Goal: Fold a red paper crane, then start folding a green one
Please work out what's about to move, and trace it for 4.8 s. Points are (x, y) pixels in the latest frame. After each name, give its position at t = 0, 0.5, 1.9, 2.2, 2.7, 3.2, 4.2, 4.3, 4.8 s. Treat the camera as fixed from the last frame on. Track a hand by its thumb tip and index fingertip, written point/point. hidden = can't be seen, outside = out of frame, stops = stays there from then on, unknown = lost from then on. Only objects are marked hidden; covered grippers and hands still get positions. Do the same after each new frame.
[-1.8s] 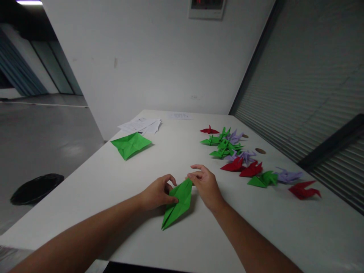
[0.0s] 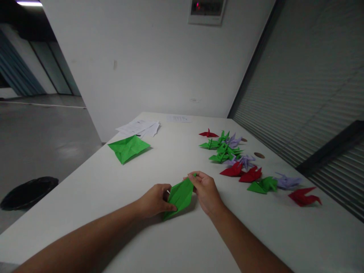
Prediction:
green folded origami paper: (180, 197) (180, 196) (170, 198) (170, 199) (171, 200) (173, 197) (171, 196) (173, 196) (174, 193)
left hand: (176, 210)/(171, 201) (176, 209)/(170, 200) (174, 191)/(167, 181) (174, 191)/(167, 182) (175, 192)/(167, 182) (177, 201)/(171, 185) (176, 198)/(170, 183) (174, 195)/(170, 183) (169, 188)/(170, 180)
right hand: (188, 174)/(188, 176) (189, 173)/(189, 175) (178, 194)/(170, 191) (176, 196)/(172, 192) (171, 195)/(172, 196) (172, 192)/(177, 195) (172, 191)/(173, 193) (171, 191)/(173, 192) (174, 188)/(176, 189)

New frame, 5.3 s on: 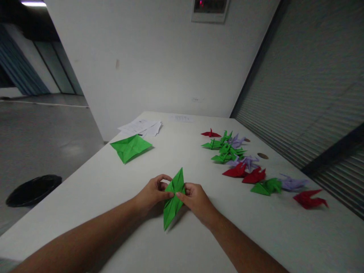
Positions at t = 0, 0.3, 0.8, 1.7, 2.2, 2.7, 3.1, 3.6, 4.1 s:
green folded origami paper: (174, 197) (174, 197) (174, 198) (173, 201) (174, 202) (173, 202) (176, 211) (173, 200) (174, 197)
left hand: (175, 195)/(172, 183) (177, 197)/(173, 184) (176, 197)/(173, 184) (177, 200)/(172, 185) (178, 200)/(173, 185) (178, 199)/(173, 185) (176, 209)/(177, 189) (177, 198)/(172, 182) (176, 194)/(162, 188)
right hand: (173, 194)/(176, 194) (173, 194)/(178, 196) (173, 192)/(178, 197) (175, 192)/(182, 198) (175, 191)/(181, 198) (172, 197)/(177, 197) (174, 193)/(180, 187) (174, 193)/(179, 189) (173, 195)/(176, 195)

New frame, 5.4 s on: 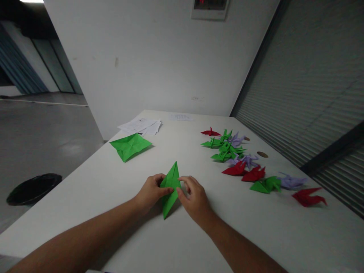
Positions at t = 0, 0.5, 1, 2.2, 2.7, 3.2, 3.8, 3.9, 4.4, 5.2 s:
green folded origami paper: (171, 189) (172, 191) (177, 190) (177, 191) (173, 196) (173, 195) (170, 192) (171, 192) (172, 194) (173, 198)
left hand: (175, 190)/(171, 184) (175, 191)/(171, 186) (169, 185)/(169, 178) (174, 191)/(172, 182) (175, 193)/(172, 183) (175, 193)/(170, 178) (173, 190)/(168, 176) (173, 191)/(168, 177) (174, 193)/(170, 178) (175, 196)/(171, 180)
right hand: (179, 189)/(177, 181) (176, 188)/(178, 191) (179, 187)/(182, 189) (178, 188)/(182, 190) (174, 191)/(180, 194) (176, 190)/(178, 196) (175, 194)/(174, 194) (174, 194)/(174, 194) (171, 193)/(174, 194) (171, 193)/(176, 195)

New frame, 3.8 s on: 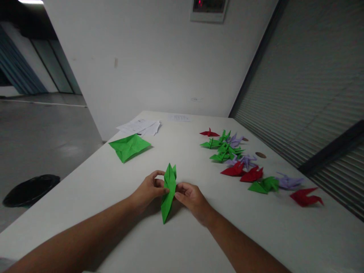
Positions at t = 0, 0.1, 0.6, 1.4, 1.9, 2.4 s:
green folded origami paper: (169, 192) (169, 193) (170, 194) (171, 198) (171, 202) (170, 197)
left hand: (171, 191)/(166, 177) (171, 191)/(166, 177) (173, 193)/(168, 179) (174, 196)/(170, 181) (173, 201)/(172, 184) (174, 195)/(167, 181)
right hand: (174, 194)/(172, 194) (173, 194)/(173, 194) (170, 193)/(173, 194) (170, 193)/(175, 195) (173, 185)/(178, 190) (174, 189)/(180, 182)

